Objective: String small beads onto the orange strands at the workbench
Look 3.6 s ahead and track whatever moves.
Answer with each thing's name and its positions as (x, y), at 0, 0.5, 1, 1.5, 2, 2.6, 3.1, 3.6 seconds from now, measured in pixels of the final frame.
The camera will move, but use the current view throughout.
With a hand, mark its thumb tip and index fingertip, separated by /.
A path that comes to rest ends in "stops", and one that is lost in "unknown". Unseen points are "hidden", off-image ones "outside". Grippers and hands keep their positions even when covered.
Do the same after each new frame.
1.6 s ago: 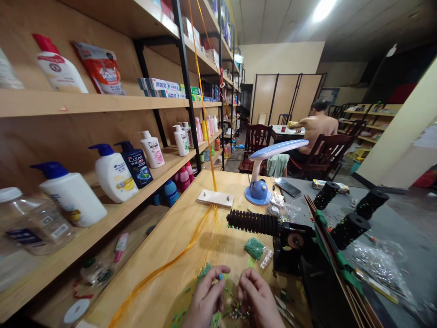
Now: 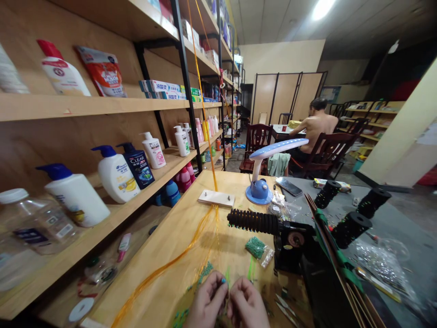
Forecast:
thin beading thread: (228, 287) (230, 287) (231, 288) (223, 286) (225, 277) (224, 276) (219, 264) (218, 265)
left hand: (227, 283)/(225, 289) (229, 285)/(227, 293) (230, 287)/(229, 293) (224, 277)/(226, 284) (220, 271)/(219, 270) (227, 270)/(224, 280) (216, 247)/(213, 257) (216, 251)/(212, 262)
right hand: (230, 283)/(233, 296) (230, 280)/(233, 294) (236, 279)/(233, 290) (224, 288)/(230, 298) (233, 278)/(233, 290) (225, 275)/(226, 287) (222, 270)/(223, 281) (221, 273)/(222, 277)

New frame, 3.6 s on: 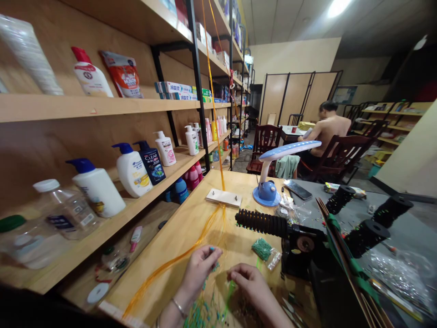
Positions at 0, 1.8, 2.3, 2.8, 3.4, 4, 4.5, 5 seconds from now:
thin beading thread: (225, 263) (218, 286) (221, 296) (224, 296) (226, 296) (226, 295) (233, 290) (236, 284)
left hand: (224, 249)/(220, 260) (203, 282)/(203, 289) (216, 287)/(215, 293) (222, 285)/(215, 300) (224, 288)/(221, 297) unknown
right hand: (228, 271)/(228, 275) (233, 288)/(237, 298) (224, 295)/(223, 306) (227, 297)/(225, 308) (229, 292)/(229, 305) (229, 293)/(230, 303) (234, 295)/(233, 296) (238, 291)/(235, 290)

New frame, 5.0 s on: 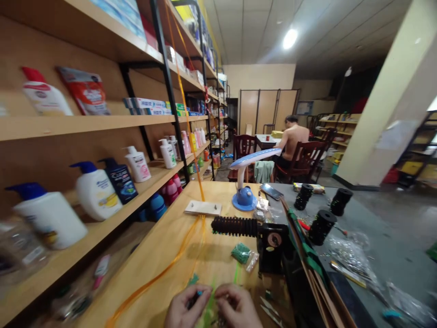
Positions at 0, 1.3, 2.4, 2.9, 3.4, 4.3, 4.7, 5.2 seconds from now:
left hand: (213, 289)/(214, 296) (221, 298)/(220, 311) (220, 294)/(218, 295) stops
right hand: (215, 299)/(214, 299) (224, 282)/(226, 291) (224, 294)/(224, 308) (224, 293)/(224, 309) (224, 293)/(226, 308) (224, 293)/(225, 306) (220, 295)/(226, 308) (224, 292)/(225, 306)

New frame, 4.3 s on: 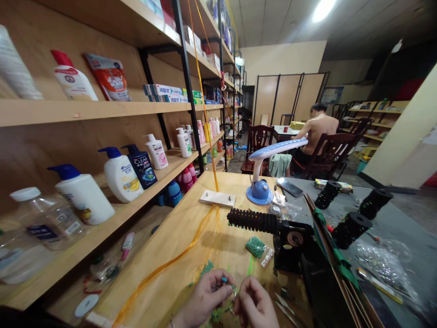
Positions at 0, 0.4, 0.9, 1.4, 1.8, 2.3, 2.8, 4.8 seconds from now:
thin beading thread: (235, 290) (235, 290) (235, 288) (235, 289) (235, 289) (235, 290) (235, 291) (233, 276)
left hand: (236, 287)/(232, 286) (236, 287)/(233, 287) (235, 285)/(231, 287) (235, 286)/(232, 287) (235, 286)/(232, 288) (236, 286)/(232, 287) (237, 289)/(234, 289) (225, 272)/(227, 274)

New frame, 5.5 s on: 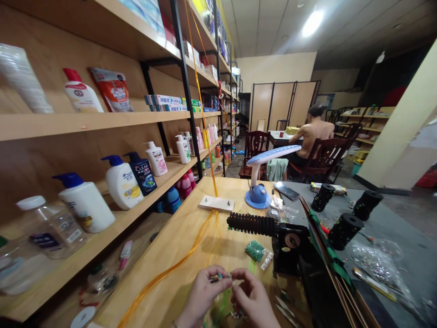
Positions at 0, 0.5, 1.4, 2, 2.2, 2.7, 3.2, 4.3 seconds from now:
orange-handled needle tool: hidden hidden hidden hidden hidden outside hidden (240, 298)
thin beading thread: (231, 280) (234, 284) (237, 290) (233, 289) (232, 285) (223, 284) (225, 286) (230, 286)
left hand: (233, 280)/(229, 278) (233, 287)/(233, 277) (237, 288)/(240, 295) (232, 281)/(232, 293) (234, 280)/(230, 289) (228, 281)/(225, 290) (230, 282)/(226, 291) (235, 283)/(231, 293)
right hand: (229, 283)/(230, 279) (235, 281)/(238, 289) (236, 284)/(240, 299) (235, 283)/(236, 297) (235, 283)/(237, 290) (256, 308)/(257, 315) unknown

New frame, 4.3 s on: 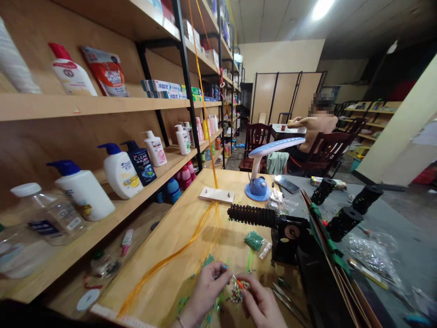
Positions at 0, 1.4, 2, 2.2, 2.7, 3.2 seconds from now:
orange-handled needle tool: (240, 284) hidden (243, 285) (243, 285) (250, 292) (256, 300)
thin beading thread: (230, 273) (235, 278) (234, 278) (235, 278) (238, 281) (246, 293)
left hand: (235, 271)/(231, 279) (235, 276)/(236, 284) (239, 275)/(234, 284) (240, 274)/(234, 284) (243, 284)/(242, 284) (247, 301)/(253, 293)
right hand: (240, 287)/(233, 282) (242, 295)/(235, 282) (245, 290)/(239, 292) (246, 291)/(239, 291) (251, 294)/(244, 299) (258, 305)/(252, 309)

